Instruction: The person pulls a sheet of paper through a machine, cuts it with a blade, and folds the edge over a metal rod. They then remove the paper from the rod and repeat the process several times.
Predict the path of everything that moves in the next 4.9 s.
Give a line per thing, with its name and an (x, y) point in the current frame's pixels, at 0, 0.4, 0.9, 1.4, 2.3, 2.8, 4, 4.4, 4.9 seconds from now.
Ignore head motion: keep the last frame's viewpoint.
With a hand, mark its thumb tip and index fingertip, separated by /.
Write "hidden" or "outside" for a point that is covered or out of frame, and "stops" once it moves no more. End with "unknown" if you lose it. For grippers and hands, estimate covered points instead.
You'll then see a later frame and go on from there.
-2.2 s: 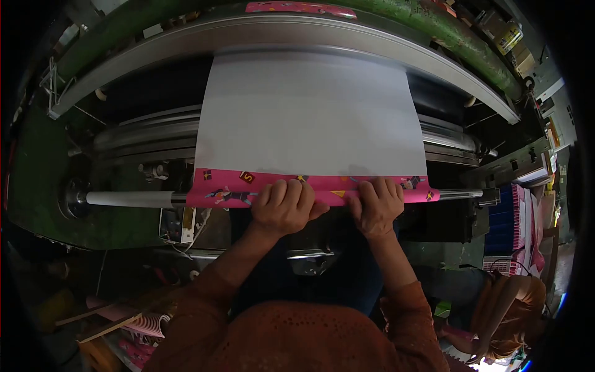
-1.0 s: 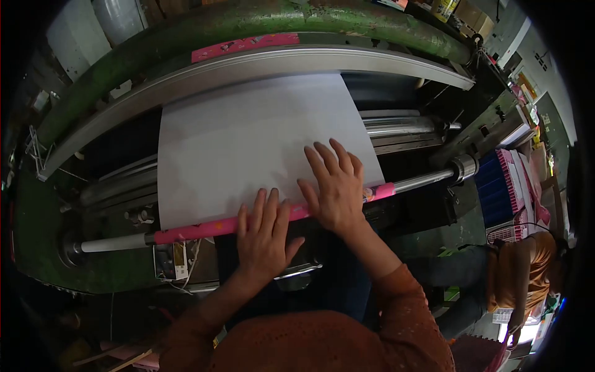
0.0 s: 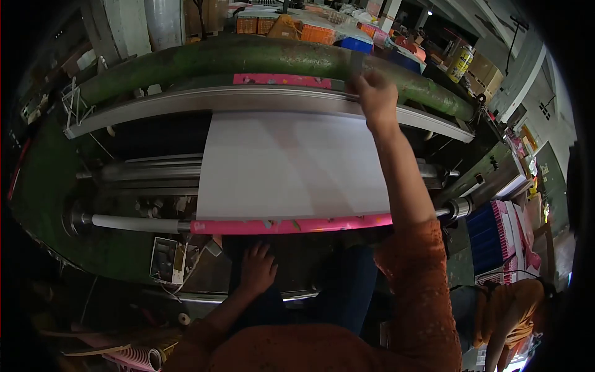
small metal cutting blade: (357, 65) (307, 262) (334, 267) (334, 268) (201, 182) (368, 184) (388, 99) hidden hidden
pink wrapping paper roll: (293, 226) (293, 226) (293, 226) (293, 226) (248, 220) (314, 220) (489, 259) hidden hidden
left hand: (274, 265)/(271, 256) (301, 259)/(302, 256) (281, 263)/(276, 257) (281, 263)/(275, 258) (247, 240)/(234, 225) (237, 236)/(232, 219) (345, 259)/(345, 247) (243, 211)/(247, 208) (224, 230)/(224, 227)
right hand: (352, 72)/(351, 80) (310, 269)/(313, 267) (340, 270)/(341, 268) (334, 271)/(334, 269) (209, 182)/(209, 180) (373, 185)/(376, 185) (396, 114)/(394, 117) (317, 248)/(317, 253) (373, 220)/(372, 220)

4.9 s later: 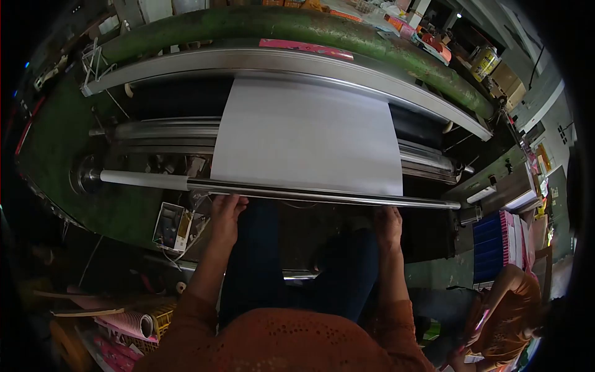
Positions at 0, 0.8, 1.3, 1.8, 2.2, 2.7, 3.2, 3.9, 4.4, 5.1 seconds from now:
small metal cutting blade: hidden hidden hidden hidden hidden hidden (386, 35) (362, 54) (322, 246) (344, 253)
pink wrapping paper roll: hidden (313, 192) (307, 190) (308, 200) (311, 206) (314, 204) (312, 201) (307, 197) stops
metal winding rod: (284, 193) (284, 193) (284, 193) (280, 219) (284, 224) (284, 219) (283, 212) (280, 202) stops
left hand: (234, 192)/(235, 189) (225, 197)/(228, 194) (305, 198)/(294, 180) (307, 187)/(288, 185) (292, 161)/(287, 154) (313, 171)/(304, 143) (310, 217)/(317, 202) (283, 242)/(281, 233) (317, 244)/(317, 242) (284, 234)/(279, 228)
right hand: (386, 201)/(384, 201) (397, 187)/(400, 182) (346, 191)/(354, 183) (341, 184)/(351, 186) (342, 162)/(349, 146) (349, 195)/(360, 171) (360, 187)/(369, 168) (356, 67)/(352, 74) (325, 255)/(324, 251) (345, 255)/(346, 252)

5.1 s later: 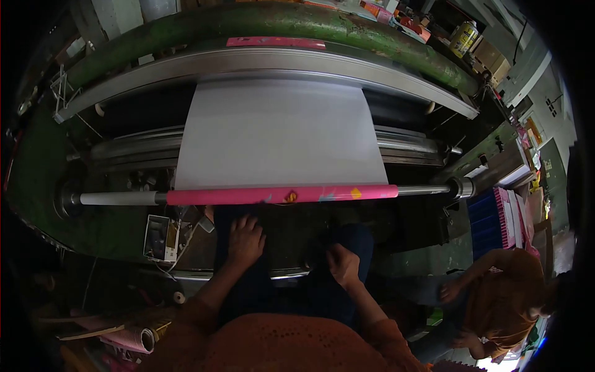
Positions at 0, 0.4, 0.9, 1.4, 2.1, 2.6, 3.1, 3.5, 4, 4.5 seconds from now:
small metal cutting blade: (328, 251) (277, 212) (182, 153) (281, 151) (421, 200) (425, 145) hidden hidden hidden hidden
white-backed paper feed sheet: (281, 135) (281, 135) (281, 135) (281, 135) (281, 135) (281, 135) (281, 135) (279, 134) (275, 137) (269, 119)
pink wrapping paper roll: (283, 195) (283, 195) (220, 193) (271, 181) (440, 187) (492, 214) hidden hidden hidden hidden
left hand: (263, 237)/(258, 231) (266, 236)/(260, 232) (218, 202)/(206, 194) (220, 205)/(214, 193) (384, 195)/(384, 190) (384, 232)/(391, 220) (240, 196)/(242, 195) (206, 188)/(208, 182) (198, 212)/(205, 210) (256, 215)/(250, 197)
right hand: (329, 254)/(331, 250) (284, 222)/(285, 217) (192, 152)/(193, 151) (290, 155)/(291, 151) (422, 211)/(423, 211) (426, 158)/(425, 159) (314, 135)/(307, 141) (372, 185)/(365, 182) (379, 211)/(380, 215) (362, 164)/(363, 160)

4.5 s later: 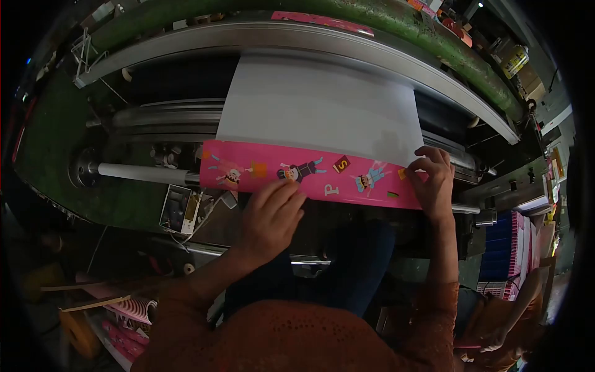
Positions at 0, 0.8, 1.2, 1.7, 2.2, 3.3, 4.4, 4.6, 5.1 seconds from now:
small metal cutting blade: hidden hidden hidden hidden (435, 23) (330, 236) (336, 232) (271, 160) (222, 132)
white-backed paper feed sheet: (323, 107) (323, 122) (326, 125) (331, 128) (333, 124) (325, 113) stops
pink wrapping paper roll: (314, 174) (319, 196) (322, 208) (320, 200) (325, 197) (320, 187) (320, 187) (320, 187) (291, 189)
metal winding rod: (288, 190) (289, 209) (293, 217) (298, 204) (301, 197) (285, 185) stops
left hand: (301, 212)/(299, 192) (329, 186)/(304, 180) (323, 169)/(315, 164) (324, 135)/(320, 103) (346, 161)/(343, 131) (319, 230)/(324, 220) (293, 224)/(290, 219) (300, 227)/(296, 224) (258, 191)/(250, 182)
right hand: (412, 172)/(414, 169) (363, 183)/(371, 187) (365, 166)/(372, 153) (364, 187)/(376, 162) (376, 188)/(391, 167) (331, 240)/(332, 238) (346, 237)/(350, 237) (279, 166)/(281, 162) (231, 132)/(230, 131)

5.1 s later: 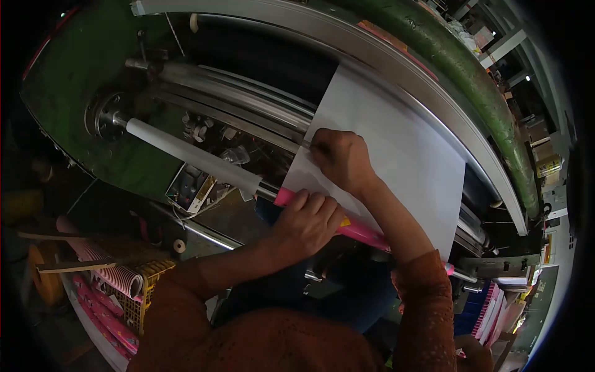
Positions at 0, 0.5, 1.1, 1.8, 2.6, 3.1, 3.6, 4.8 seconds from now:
small metal cutting blade: (306, 144) (407, 198) (473, 286) (510, 166) hidden hidden hidden hidden
white-backed paper feed sheet: (390, 153) (390, 153) (390, 153) (390, 153) (384, 162) (393, 173) (400, 156) (394, 171)
pink wrapping paper roll: (363, 232) (391, 243) (469, 280) (477, 350) hidden hidden hidden hidden
pink wrapping paper roll: hidden hidden hidden hidden hidden hidden (368, 214) (359, 237)
metal winding rod: (302, 206) (302, 206) (302, 206) (302, 206) (302, 206) (302, 206) (302, 206) (312, 234)
left hand: (333, 226)/(329, 215) (323, 224)/(329, 206) (423, 262)/(428, 257) (396, 285)/(403, 279) (311, 191)/(314, 187) (309, 232)/(312, 232) (370, 261)/(379, 249) (393, 227)/(380, 224)
right hand: (319, 150)/(318, 148) (405, 203)/(406, 201) (457, 288)/(461, 288) (514, 187)/(508, 188) (433, 254)/(430, 248) (438, 286)/(438, 286) (451, 246)/(453, 244) (417, 238)/(421, 240)

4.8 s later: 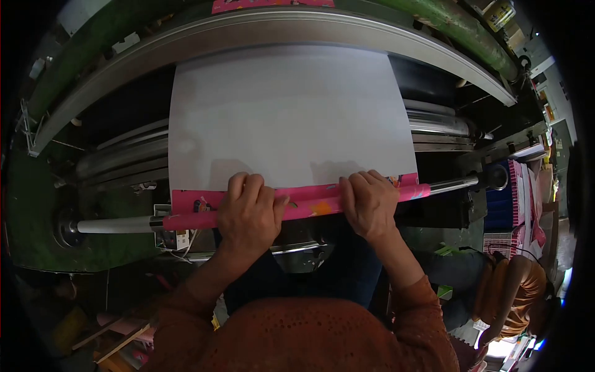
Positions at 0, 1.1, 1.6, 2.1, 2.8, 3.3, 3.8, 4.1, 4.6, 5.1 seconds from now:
small metal cutting blade: hidden outside outside (299, 264) (345, 242) (318, 247) (146, 175) (152, 174) (334, 162) (488, 167)
white-backed paper feed sheet: (290, 119) (297, 119) (290, 105) stops
pink wrapping paper roll: (302, 202) (303, 198) (298, 187) (298, 187) (298, 187) (298, 187) (298, 187) (300, 197) (290, 209) (335, 188)
metal winding rod: (284, 211) (282, 188) (271, 177) stops
left hand: (286, 193)/(269, 198) (287, 209)/(281, 183) (273, 237)/(268, 227) (294, 252)/(292, 243) (281, 233)/(275, 228) (281, 232)/(276, 229) (276, 262)/(270, 253) (228, 224)/(214, 216) (227, 229)/(215, 209) (268, 218)/(268, 204)
right hand: (343, 183)/(351, 182) (350, 205)/(369, 174) outside (310, 254)/(310, 249) (352, 242)/(353, 241) (335, 242)/(335, 240) (178, 161)/(179, 158) (179, 161)/(181, 157) (216, 159)/(216, 159) (481, 169)/(483, 167)

